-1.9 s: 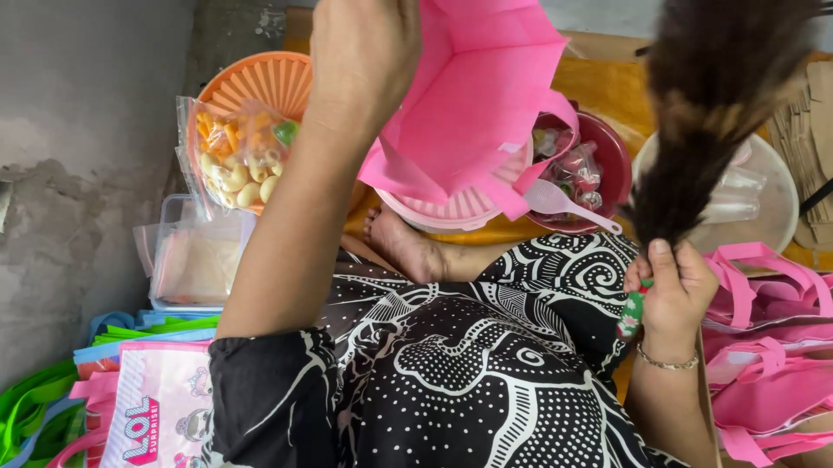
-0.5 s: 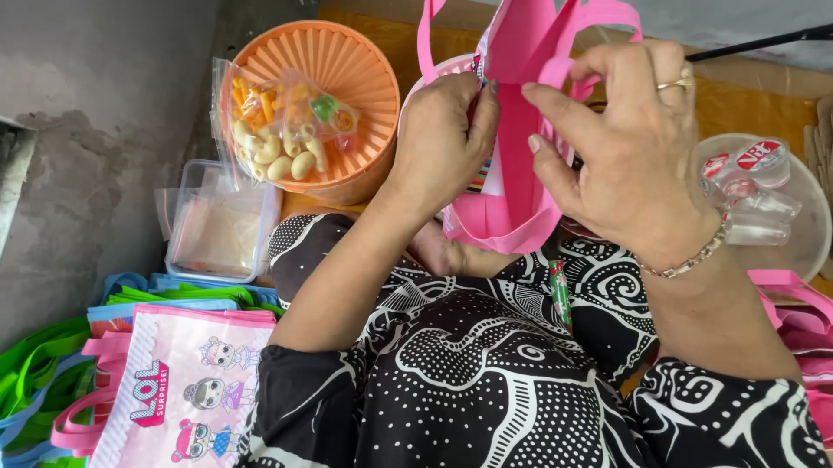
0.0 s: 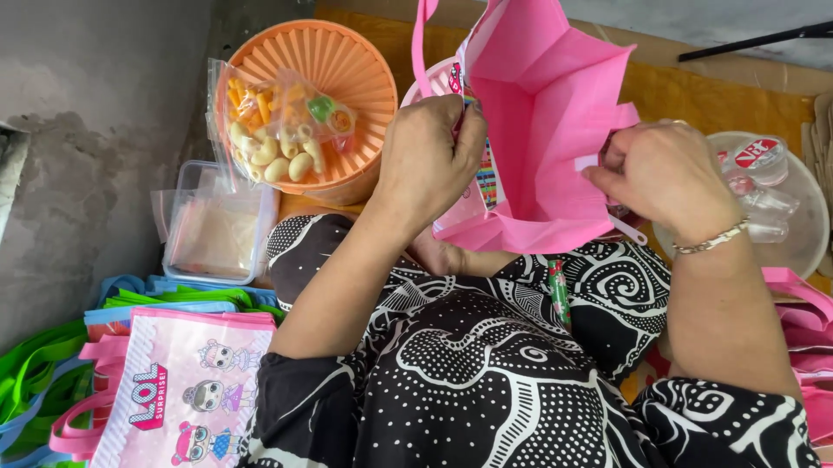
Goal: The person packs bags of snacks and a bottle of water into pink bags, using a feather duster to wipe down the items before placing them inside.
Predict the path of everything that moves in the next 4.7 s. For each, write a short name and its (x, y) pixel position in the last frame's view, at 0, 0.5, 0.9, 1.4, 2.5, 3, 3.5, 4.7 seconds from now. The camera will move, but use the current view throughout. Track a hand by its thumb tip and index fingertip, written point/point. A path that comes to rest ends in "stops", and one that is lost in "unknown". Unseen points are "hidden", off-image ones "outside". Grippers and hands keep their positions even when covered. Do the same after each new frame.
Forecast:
pink LOL tote bag: (540, 137) (527, 107) (538, 109) (549, 114) (552, 116) (535, 111) (539, 154) (516, 115)
clear packet of jelly cups: (325, 114) (325, 114) (325, 114) (325, 114) (326, 108) (428, 285) (547, 86) hidden
left hand: (472, 109)/(445, 149) (422, 86)/(406, 119) (456, 96)/(440, 116) (479, 90)/(468, 115) (495, 106)/(487, 124) (458, 87)/(441, 112) (472, 112)/(465, 132) (464, 109)/(459, 133)
right hand: (588, 174)/(615, 174) (659, 89)/(667, 108) (657, 79)/(667, 125) (434, 322)/(425, 307) (342, 136)/(333, 100) (459, 292)/(431, 278) (539, 106)/(549, 63) (383, 297)/(397, 300)

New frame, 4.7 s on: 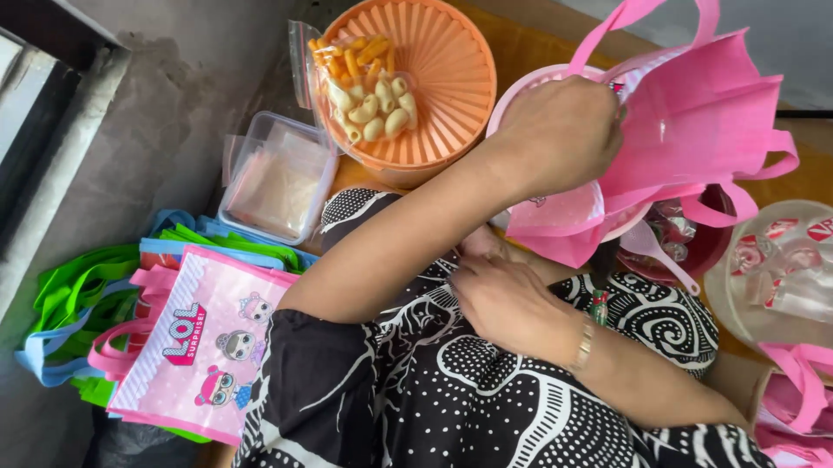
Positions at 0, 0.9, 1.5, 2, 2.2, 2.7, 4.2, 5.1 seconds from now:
pink LOL tote bag: (657, 143) (647, 146) (633, 153) (657, 150) (655, 204) (657, 136) (579, 165) (658, 159)
packet of pale macaroni snacks: (370, 108) (376, 127) (807, 163) (645, 235) (672, 145) (546, 110) (565, 142) (565, 142)
packet of orange stick snacks: (348, 60) (348, 60) (348, 60) (348, 60) (348, 60) (348, 60) hidden (614, 180)
left hand: (601, 124)/(583, 147) (577, 123)/(587, 132) (576, 126)/(551, 146) (568, 144)/(546, 160) (578, 149)/(553, 169) (549, 146)/(518, 171) (514, 152)/(493, 170) (546, 157)/(532, 182)
right hand: (457, 292)/(469, 298) (380, 161)/(394, 122) outside/(813, 242) (641, 236)/(628, 229) (658, 162)/(686, 127) (551, 134)/(564, 130) unknown

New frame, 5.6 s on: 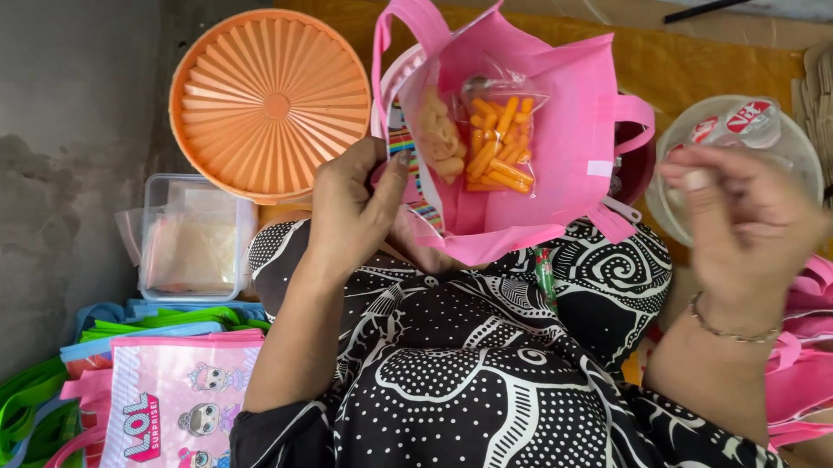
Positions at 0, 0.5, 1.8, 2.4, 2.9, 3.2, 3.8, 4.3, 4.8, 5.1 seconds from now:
pink LOL tote bag: (527, 143) (529, 133) (520, 140) (496, 146) (503, 137) (514, 137) (510, 147) (510, 137) stops
sealed Vit water cup: hidden (712, 173) (765, 176) (585, 146) (459, 209) (459, 205) (455, 180) (455, 180) (455, 180) hidden
left hand: (398, 158)/(375, 187) (395, 155)/(401, 177) (408, 186)/(406, 201) (436, 215)/(430, 176) (410, 206)/(417, 142) (416, 202)/(429, 141) (416, 182)/(412, 140) (414, 121)/(385, 131) (429, 138)/(424, 125) (468, 159)/(470, 151)
right hand: (689, 166)/(690, 148) (683, 179)/(726, 168) (798, 180)/(770, 137) (602, 181)/(586, 103) (468, 214)/(460, 196) (457, 198)/(450, 162) (551, 155)/(587, 114) (584, 155)/(590, 167) (575, 177)/(578, 175) (539, 157)/(536, 158)

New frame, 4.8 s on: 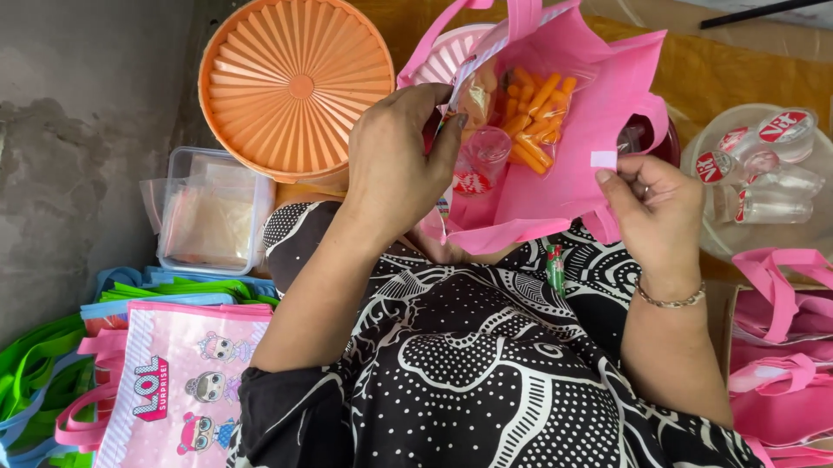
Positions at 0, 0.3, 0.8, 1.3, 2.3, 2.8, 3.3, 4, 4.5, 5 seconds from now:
pink LOL tote bag: (540, 137) (537, 130) (526, 123) (528, 116) (525, 111) (551, 116) (547, 100) (532, 106) (536, 104) (539, 99)
feather duster: (554, 247) (554, 247) (554, 247) (554, 247) (554, 247) (554, 247) (554, 247) (554, 247) (561, 224) (704, 152)
left hand: (457, 122)/(453, 109) (493, 147)/(496, 139) (517, 147)/(523, 138) (521, 156)/(526, 143) (509, 119)/(490, 133) (535, 46)/(509, 66) (492, 84)/outside (496, 180)/(480, 180) (493, 207)/(489, 181) (518, 197)/(496, 145)
right hand: (599, 175)/(603, 174) (565, 151)/(562, 152) (537, 152)/(534, 147) (536, 152)/(529, 148) (573, 151)/(552, 139) (624, 163)/(647, 114) (553, 165)/(558, 167) (555, 168)/(562, 170) (572, 239)/(585, 235) (633, 251)/(610, 251)

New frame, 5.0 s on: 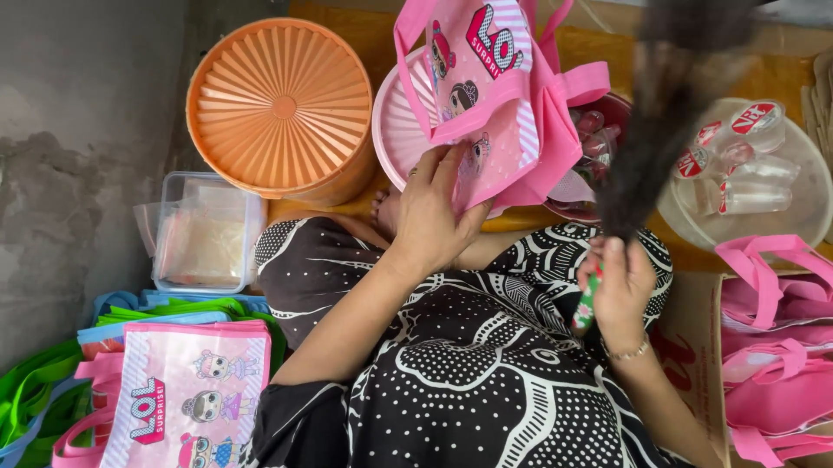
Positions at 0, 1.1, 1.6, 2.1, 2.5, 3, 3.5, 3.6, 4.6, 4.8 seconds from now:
pink LOL tote bag: (501, 97) (490, 84) (417, 106) outside (449, 47) (451, 92) (430, 104) (417, 113) (420, 85) (333, 55)
feather duster: (657, 137) (751, 202) (550, 109) (432, 92) (537, 104) (524, 117) (543, 68) (552, 69) (574, 102) (475, 139)
left hand: (490, 193)/(466, 144) (517, 186)/(485, 115) (505, 203)/(493, 136) (524, 198)/(497, 159) (571, 174)/(502, 83) (482, 136)/(484, 105) (393, 135)/(387, 122) (376, 122)/(372, 117) (380, 110)/(369, 109) (278, 68)/(274, 93)
right hand: (611, 240)/(590, 242) (692, 320)/(688, 318) (611, 267)/(594, 259) (580, 237)/(563, 204) (551, 210)/(537, 209) (533, 223)/(524, 193) (536, 190)/(529, 173) (533, 213)/(537, 169) (563, 207)/(566, 176) (550, 270)/(536, 226)

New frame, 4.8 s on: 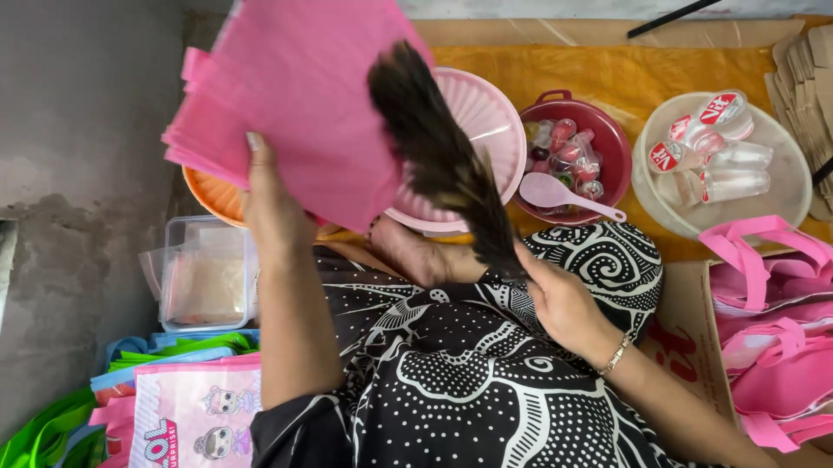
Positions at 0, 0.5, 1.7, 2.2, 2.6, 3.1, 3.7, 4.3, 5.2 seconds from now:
pink LOL tote bag: (306, 104) (342, 91) (425, 132) (392, 100) (428, 99) (431, 150) (471, 116) (450, 142) (434, 143)
feather duster: (442, 162) (636, 92) (561, 128) (498, 215) (743, 197) (532, 89) (305, 124) (650, 140) (503, 125)
left hand: (256, 122)/(258, 142) (240, 89)/(245, 73) (464, 183)/(427, 138) (411, 116)/(359, 80) (434, 124)/(414, 73) (448, 203)/(391, 148) (406, 214)/(408, 218) (413, 162)/(359, 91) (440, 214)/(385, 116)
right hand: (536, 277)/(516, 236) (598, 154)/(605, 157) (519, 232)/(508, 234) (567, 323)/(553, 287) (649, 267)/(653, 290) (481, 181)/(500, 160) (413, 209)/(422, 196) (570, 234)/(565, 265) (520, 232)/(515, 200)

